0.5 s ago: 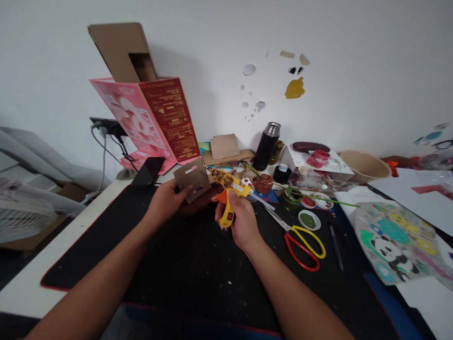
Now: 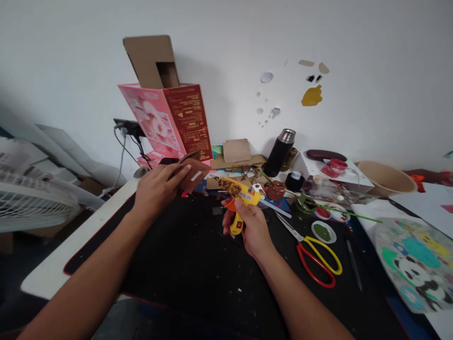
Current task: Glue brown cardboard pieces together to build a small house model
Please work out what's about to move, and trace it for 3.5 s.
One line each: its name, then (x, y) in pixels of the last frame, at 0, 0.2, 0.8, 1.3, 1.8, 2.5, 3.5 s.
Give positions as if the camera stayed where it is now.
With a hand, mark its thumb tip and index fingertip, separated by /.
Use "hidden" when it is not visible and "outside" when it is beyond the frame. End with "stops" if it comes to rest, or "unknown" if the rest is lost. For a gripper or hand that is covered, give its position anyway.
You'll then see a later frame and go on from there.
yellow hot glue gun: (243, 195) (242, 195) (230, 202) (224, 209) (222, 210) (222, 210) (226, 207)
left hand: (181, 178)/(191, 167) (186, 178)/(196, 167) (182, 182)/(194, 171) (186, 184)/(197, 174) (187, 185)/(199, 174) stops
right hand: (237, 199)/(223, 205) (236, 198)/(221, 206) (222, 206)/(226, 235) (214, 215)/(224, 238) (211, 217)/(216, 232) (214, 217)/(217, 231) (219, 214)/(221, 230)

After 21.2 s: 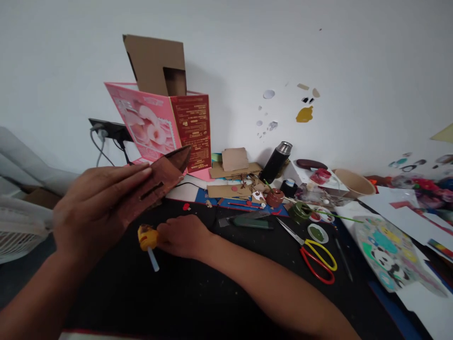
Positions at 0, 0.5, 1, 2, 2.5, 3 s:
yellow hot glue gun: (148, 238) (158, 253) (169, 241) stops
brown cardboard model: (157, 182) (196, 199) (227, 220) stops
left hand: (147, 192)/(153, 170) (188, 194)/(200, 182) (230, 217)/(226, 214) (221, 215)/(224, 212) (216, 212)/(221, 210) (219, 209)/(214, 205)
right hand: (151, 246)/(163, 236) (188, 249)/(188, 242) (269, 214)/(260, 221) (237, 211)/(242, 220) (241, 213)/(238, 212) (242, 213)/(237, 211)

